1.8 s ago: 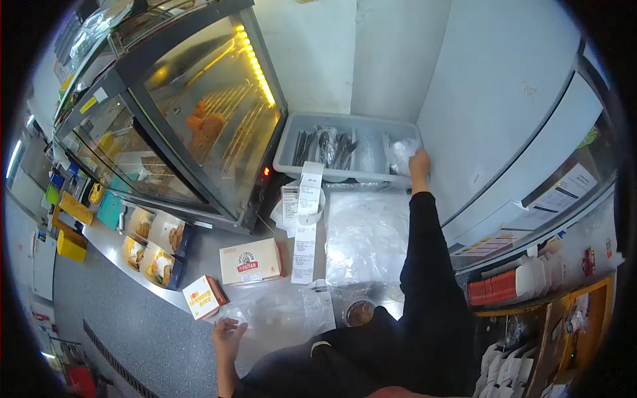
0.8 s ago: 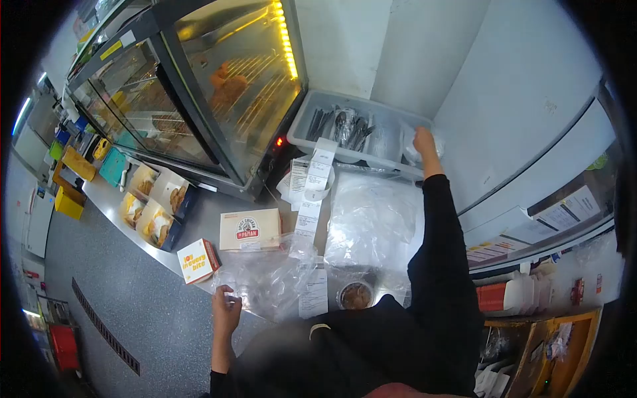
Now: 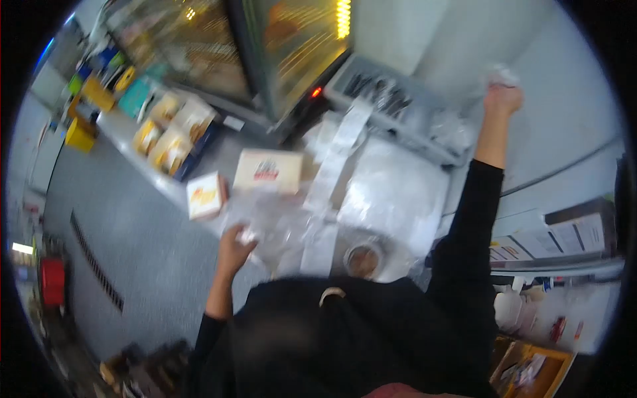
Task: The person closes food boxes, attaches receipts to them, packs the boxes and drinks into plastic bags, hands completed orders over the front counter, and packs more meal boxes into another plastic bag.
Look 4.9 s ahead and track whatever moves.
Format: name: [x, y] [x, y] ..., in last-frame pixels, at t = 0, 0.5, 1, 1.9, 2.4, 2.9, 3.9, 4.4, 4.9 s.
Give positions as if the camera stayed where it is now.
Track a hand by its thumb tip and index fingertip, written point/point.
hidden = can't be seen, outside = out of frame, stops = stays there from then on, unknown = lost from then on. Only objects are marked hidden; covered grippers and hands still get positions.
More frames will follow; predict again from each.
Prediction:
clear plastic carrier bag: [274, 229] [260, 217] [257, 224] [274, 237] [291, 221] [263, 220] [269, 217] stops
cream and red Si Paman meal box: [269, 171] [269, 171] [269, 171] [258, 171] [224, 219] [264, 220] [269, 221] stops
white sticker label strip: hidden hidden hidden hidden hidden hidden [271, 136] [286, 145] [301, 148]
left hand: [254, 243]/[244, 224] [212, 238]/[208, 199] [207, 236]/[206, 218] [221, 255]/[218, 218] [223, 247]/[221, 210] [206, 229]/[205, 199] [270, 127]/[280, 130] [283, 127]/[297, 135] [299, 130]/[313, 139]
right hand: [508, 80]/[502, 72] [267, 230]/[263, 221] [268, 238]/[269, 227] [252, 187]/[243, 142] [234, 248]/[214, 200] [259, 246]/[242, 212] [276, 150]/[288, 136] [295, 166]/[303, 152] [306, 170]/[311, 163]

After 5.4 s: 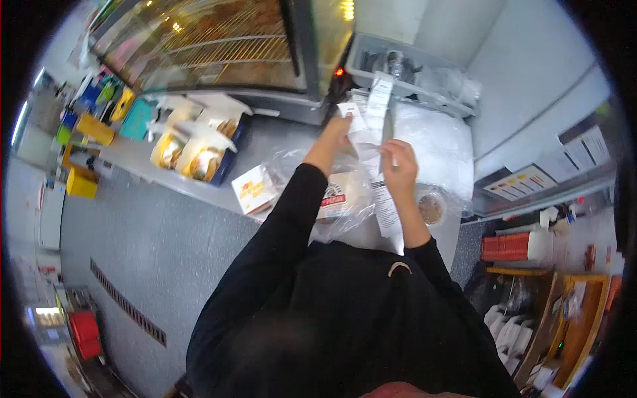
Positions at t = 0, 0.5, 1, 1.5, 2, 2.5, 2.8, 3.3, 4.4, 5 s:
clear plastic carrier bag: [338, 199] [338, 199] [338, 199] [338, 199] [338, 199] [338, 199] [309, 200] [302, 194] [319, 179] [311, 184]
small white 'joy in every bite' box: [255, 189] [254, 188] [235, 195] [239, 193] [260, 189] [329, 195] stops
lidded plastic cup of brown drink: [430, 207] [430, 207] [430, 207] [430, 207] [430, 207] [423, 208] [350, 187] [278, 196] stops
white sticker label strip: [355, 124] hidden hidden hidden hidden hidden hidden hidden [352, 141] [352, 141]
small white order sticker: [369, 148] [329, 167] [234, 202] [236, 196] hidden hidden hidden hidden hidden hidden
left hand: [351, 112]/[355, 119] [248, 201]/[242, 175] [231, 200]/[237, 186] [229, 194]/[237, 184] [240, 222]/[250, 176] [300, 199]/[286, 171] [263, 204]/[262, 182] [255, 190]/[249, 161] [265, 178]/[270, 163] [261, 162]/[264, 147]
right hand: [385, 150]/[385, 148] [334, 156]/[335, 151] [233, 196]/[239, 189] [237, 192]/[240, 183] [323, 127]/[339, 115] [415, 221]/[428, 188] [344, 204]/[345, 149] [278, 212]/[267, 186] [364, 65]/[367, 65] [368, 54]/[373, 58]

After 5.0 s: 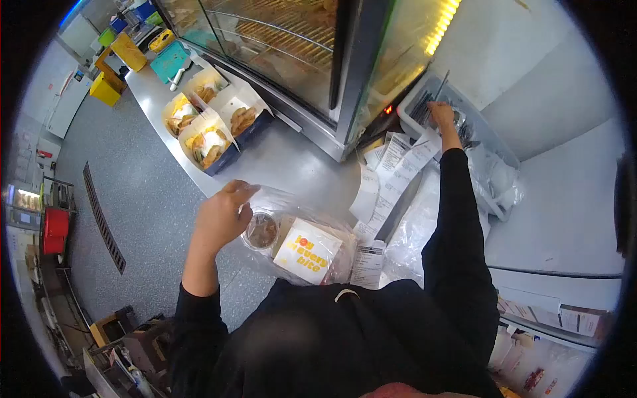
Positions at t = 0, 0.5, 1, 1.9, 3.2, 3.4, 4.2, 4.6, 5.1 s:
clear plastic carrier bag: [294, 239] [290, 240] [292, 244] [307, 238] [307, 238] [307, 238] [295, 241] [292, 256] [303, 257]
cream and red Si Paman meal box: [338, 254] [338, 254] [338, 254] [338, 254] [338, 254] [338, 254] [338, 254] [345, 263] [340, 269]
lidded plastic cup of brown drink: [261, 231] [261, 231] [261, 231] [261, 231] [261, 231] [261, 231] [261, 231] [267, 244] [267, 246]
black drinking straw: [441, 88] [425, 134] [298, 197] hidden [296, 209] [296, 209] [296, 209] [289, 214] [285, 215]
printed order slip: [368, 265] [368, 265] [368, 265] [367, 279] [415, 149] [396, 160] stops
left hand: [245, 205]/[255, 188] [236, 212]/[258, 183] [249, 218]/[271, 193] [294, 270]/[310, 254] [257, 236]/[260, 216] [252, 237]/[269, 216] [236, 212]/[242, 191] [200, 212]/[199, 181] [200, 219]/[192, 183]
right hand: [430, 103]/[433, 108] [386, 158]/[375, 147] [310, 205]/[313, 203] [364, 292]/[384, 275] [412, 144]/[425, 138] [393, 163]/[410, 154] [390, 233]/[374, 228] [358, 298]/[364, 246] [421, 307]/[401, 289]

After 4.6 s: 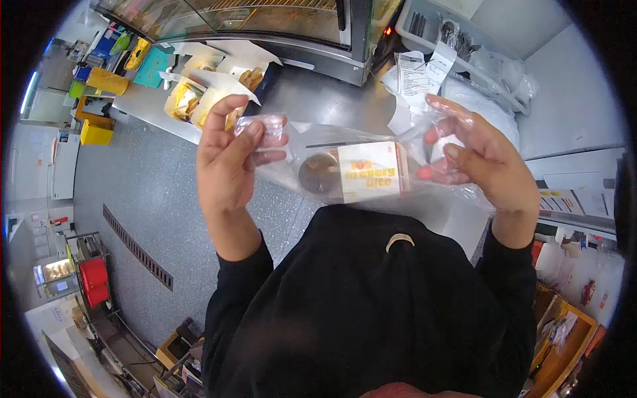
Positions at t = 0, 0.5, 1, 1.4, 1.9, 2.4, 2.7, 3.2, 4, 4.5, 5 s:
clear plastic carrier bag: [353, 164] [363, 165] [353, 163] [346, 168] [347, 165] [347, 168] [344, 167] [342, 168] [474, 274] [509, 380] [508, 391]
cream and red Si Paman meal box: [402, 169] [399, 178] [361, 171] [334, 167] [334, 167] [334, 167] [334, 167] [334, 167] [474, 273] [489, 376] [492, 386]
small white 'joy in every bite' box: [369, 170] [366, 177] [361, 175] [361, 175] [361, 175] [361, 175] [361, 175] [361, 175] [473, 284] [501, 384] [503, 395]
lidded plastic cup of brown drink: [320, 174] [319, 178] [311, 176] [311, 176] [311, 176] [311, 176] [311, 176] [311, 176] [449, 279] [512, 375] [515, 385]
left hand: [252, 124]/[244, 96] [253, 133]/[235, 105] [241, 134]/[220, 121] [237, 133]/[219, 126] [250, 122]/[247, 122] [255, 124]/[254, 121] [252, 129]/[248, 121] [252, 132]/[242, 107] [530, 291]/[569, 243] [544, 385]/[554, 380] [533, 395]/[537, 396]
right hand: [449, 148]/[432, 103] [502, 156]/[477, 145] [500, 65]/[500, 63] [508, 78]/[509, 78] [476, 70]/[482, 69] [487, 59]/[488, 61] [505, 51]/[504, 51] [486, 115]/[479, 114] [522, 365]/[519, 369] outside outside

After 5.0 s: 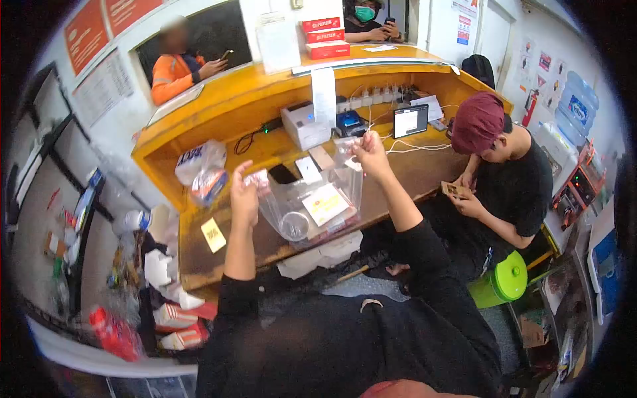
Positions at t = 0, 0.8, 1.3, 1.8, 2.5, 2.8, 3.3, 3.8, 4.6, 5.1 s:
clear plastic carrier bag: [314, 204] [305, 198] [294, 201] [307, 201] [307, 201] [307, 201] [307, 201] [317, 193] [330, 207] [331, 195]
cream and red Si Paman meal box: [336, 219] hidden hidden [320, 227] stops
small white 'joy in every bite' box: [325, 204] hidden hidden hidden [326, 185] stops
lidded plastic cup of brown drink: [294, 226] hidden hidden hidden [293, 204] stops
printed receipt with black header: [379, 48] [379, 48] [377, 45] [367, 20] [307, 88] [286, 124] [280, 126] [300, 145] hidden hidden
left hand: [257, 182]/[250, 165] [276, 145]/[264, 139] [279, 145]/[258, 140] [303, 94]/[293, 93] [307, 112]/[305, 106] [269, 132]/[273, 123] [277, 131]/[263, 119] [282, 160]/[273, 152] [298, 181]/[274, 159] [280, 170]/[260, 152]
right hand: [353, 147]/[363, 139] [373, 50]/[377, 46] [372, 51]/[376, 46] [368, 25]/[372, 25] [311, 79]/[310, 75] [311, 122]/[319, 111] [284, 129]/[299, 118] [313, 148]/[314, 136] [335, 213]/[330, 212] [340, 183]/[340, 174]

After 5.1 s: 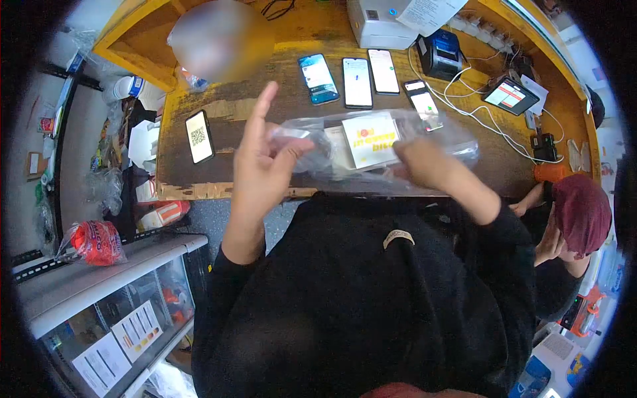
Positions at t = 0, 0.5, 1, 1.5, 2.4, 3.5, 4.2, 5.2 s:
clear plastic carrier bag: [373, 147] [355, 134] [339, 140] [357, 153] [354, 139] [357, 147] [350, 143] [345, 140]
left hand: [301, 144]/[268, 88] [382, 158]/[381, 112] [411, 144]/[429, 131] [354, 149]/[363, 109] [364, 147]/[367, 132] [371, 132]/[372, 126] [358, 131]/[349, 135] [351, 130]/[352, 134]
right hand: [395, 177]/[404, 156] [393, 160]/[395, 152] [358, 149]/[362, 131] [348, 143]/[349, 127] [409, 97]/[405, 94] [360, 131]/[354, 124] [372, 137]/[363, 127] [363, 124]/[358, 124]

